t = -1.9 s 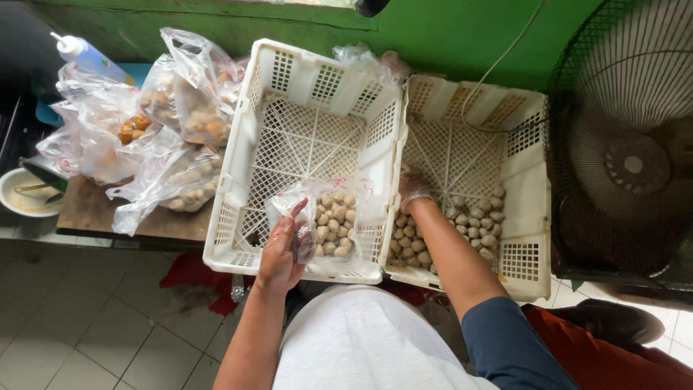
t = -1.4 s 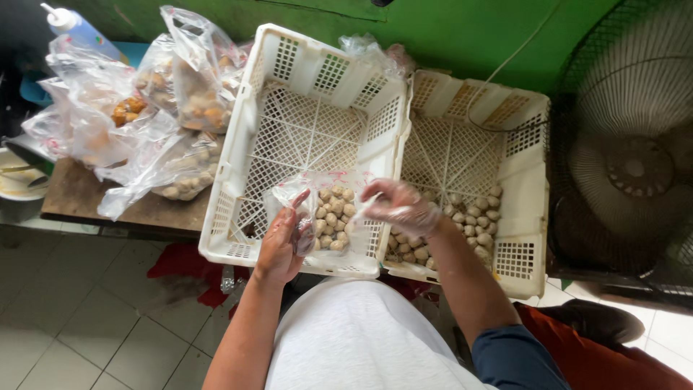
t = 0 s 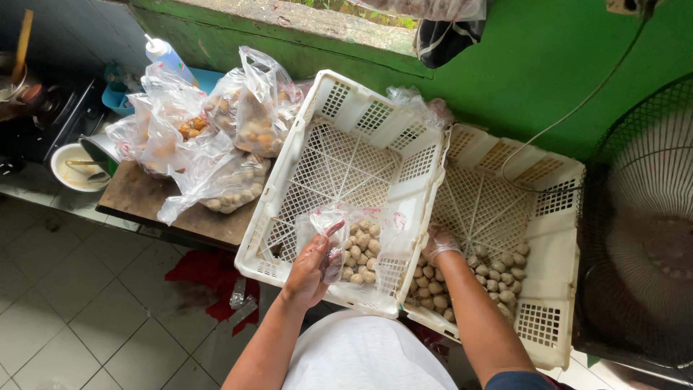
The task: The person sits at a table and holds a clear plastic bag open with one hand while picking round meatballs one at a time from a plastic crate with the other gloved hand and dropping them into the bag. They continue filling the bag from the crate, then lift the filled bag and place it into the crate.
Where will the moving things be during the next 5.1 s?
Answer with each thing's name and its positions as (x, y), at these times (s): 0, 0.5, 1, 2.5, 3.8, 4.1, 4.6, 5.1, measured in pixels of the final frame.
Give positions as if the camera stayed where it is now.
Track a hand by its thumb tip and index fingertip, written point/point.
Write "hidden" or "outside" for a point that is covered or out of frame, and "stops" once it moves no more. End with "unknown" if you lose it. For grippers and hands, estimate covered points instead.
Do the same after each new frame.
left hand: (324, 237)/(341, 224) (323, 236)/(340, 223) (320, 241)/(336, 229) (322, 253)/(320, 249) (322, 239)/(322, 238) (325, 239)/(322, 239) (323, 245)/(322, 246) (318, 248)/(315, 247)
right hand: (409, 231)/(415, 227) (410, 230)/(414, 226) (409, 245)/(411, 227) (471, 314)/(469, 276) (435, 249)/(429, 233) (442, 248)/(446, 248) (481, 234)/(480, 223) (492, 267)/(502, 268)

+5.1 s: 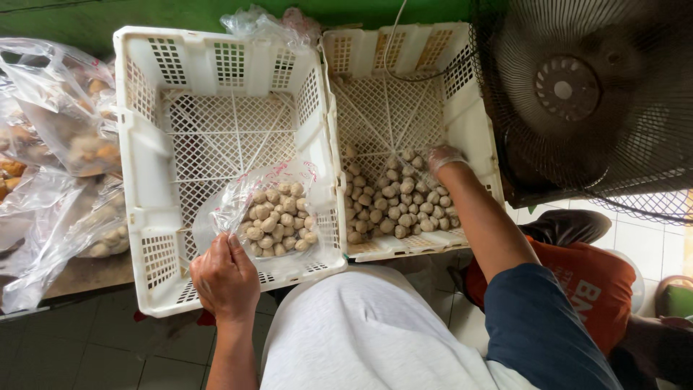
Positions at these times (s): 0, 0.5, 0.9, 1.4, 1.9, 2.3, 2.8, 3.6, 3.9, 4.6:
left hand: (232, 237)/(231, 236) (235, 229)/(236, 229) (233, 231)/(235, 235) (236, 231)/(236, 231) (236, 232)/(236, 232) (231, 232)/(234, 239) (243, 231)/(243, 234) (251, 225)/(256, 234) (250, 226)/(254, 232) (239, 228)/(243, 231)
right hand: (424, 162)/(433, 158) (353, 211)/(335, 190) (377, 144)/(375, 131) (368, 161)/(370, 157) (349, 138)/(348, 127) (345, 159)/(338, 142) (342, 205)/(330, 186) (366, 178)/(363, 165) (355, 176)/(353, 166) (420, 169)/(412, 161)

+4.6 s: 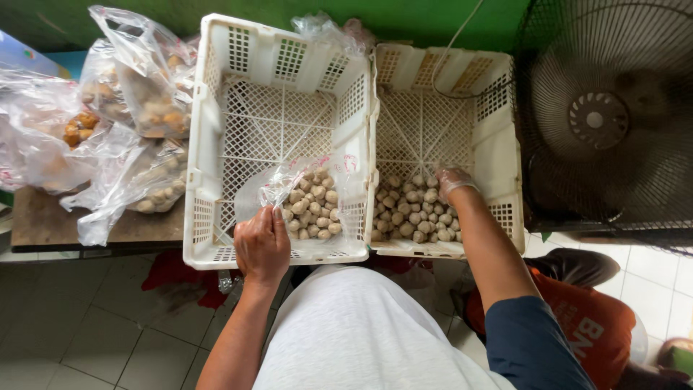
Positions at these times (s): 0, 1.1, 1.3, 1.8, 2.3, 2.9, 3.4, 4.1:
left hand: (276, 209)/(278, 213) (277, 211)/(276, 216) (279, 212)/(278, 217) (278, 214)/(278, 218) (286, 211)/(285, 217) (286, 212)/(288, 221) (287, 210)/(285, 225) (278, 211)/(278, 227)
right hand: (443, 187)/(436, 179) (437, 172)/(434, 167) (414, 162)/(413, 163) (418, 165)/(418, 155) (399, 185)/(400, 172) (426, 175)/(429, 164) (402, 161)/(401, 159) (400, 187)/(393, 173)

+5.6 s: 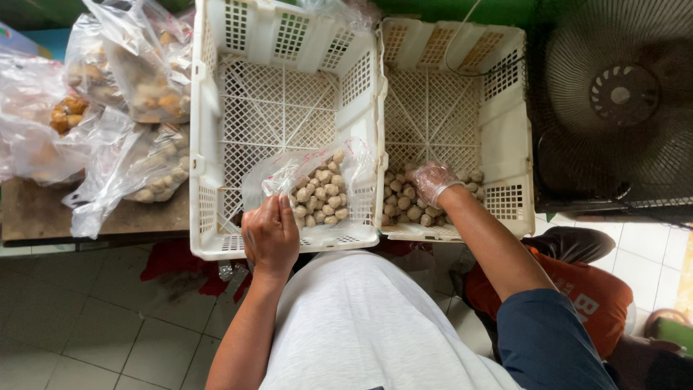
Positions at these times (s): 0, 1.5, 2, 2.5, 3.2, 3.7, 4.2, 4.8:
clear plastic bag of meatballs: (313, 188) (311, 187) (309, 190) (307, 186) (316, 194) (300, 199) (302, 197) (317, 195)
left hand: (284, 196)/(287, 212) (277, 207)/(285, 209) (278, 206)/(290, 206) (260, 195)/(265, 198) (271, 201)/(272, 196) (258, 201)/(260, 199) (259, 194)/(261, 192) (274, 192)/(275, 193)
right hand: (426, 188)/(413, 179) (417, 157)/(418, 148) (415, 174)/(416, 166) (324, 196)/(316, 170) (401, 164)/(400, 156) (401, 171)/(397, 159) (329, 194)/(320, 175) (447, 183)/(444, 169)

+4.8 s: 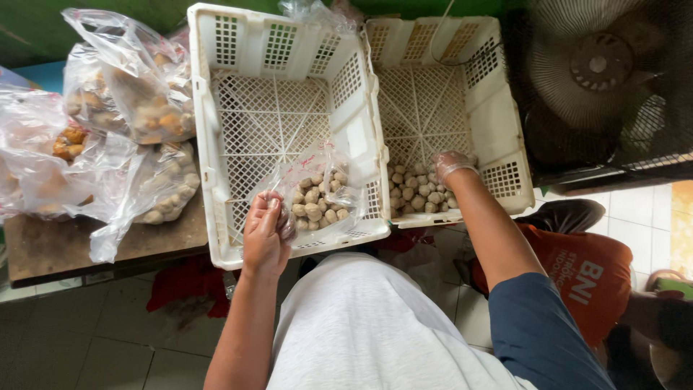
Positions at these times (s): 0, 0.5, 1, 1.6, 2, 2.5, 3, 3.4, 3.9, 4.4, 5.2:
clear plastic bag of meatballs: (317, 197) (314, 195) (315, 198) (308, 198) (311, 199) (310, 198) (308, 198) (314, 196) (312, 197) (312, 198) (302, 203)
round meatball: hidden hidden hidden hidden hidden hidden hidden hidden hidden (378, 104) (385, 126)
left hand: (275, 199)/(277, 200) (276, 202)/(278, 200) (264, 213)/(265, 210) (265, 205)/(268, 204) (264, 206)/(267, 204) (266, 203)/(269, 201) (267, 204)/(270, 201) (264, 205)/(267, 204) (267, 201)/(270, 199) (267, 204)/(271, 201) (245, 225)/(248, 220)
right hand: (437, 173)/(433, 161) (409, 152)/(410, 145) (394, 156)/(393, 146) (378, 160)/(376, 166) (375, 124)/(375, 117) (361, 158)/(354, 143) (352, 187)/(339, 173) (380, 163)/(378, 151) (376, 158)/(378, 152) (388, 156)/(391, 142) (366, 114)/(355, 99)

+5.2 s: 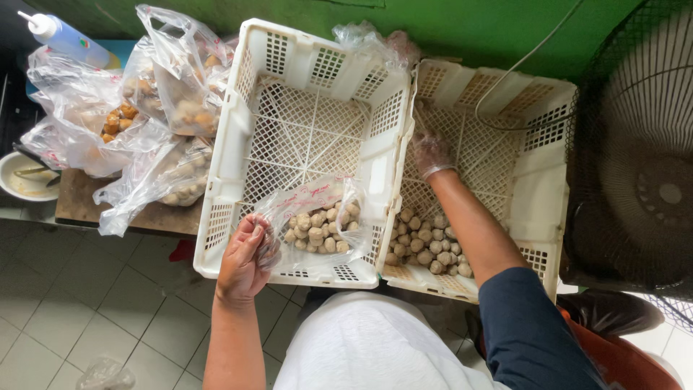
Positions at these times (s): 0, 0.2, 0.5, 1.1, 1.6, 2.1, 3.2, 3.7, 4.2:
round meatball: (434, 161) (434, 167) (363, 216) hidden hidden hidden hidden hidden hidden
left hand: (258, 229)/(262, 226) (264, 224)/(268, 222) (273, 221)/(277, 218) (285, 214)/(290, 213) (286, 213)/(289, 211) (280, 219)/(281, 217) stops
right hand: (419, 143)/(412, 124) (423, 168)/(421, 161) (369, 236)/(361, 208) (432, 221)/(421, 201) (368, 229)/(363, 200) (439, 230)/(430, 224) (450, 219)/(442, 208) (368, 240)/(362, 218) (423, 220)/(419, 203)

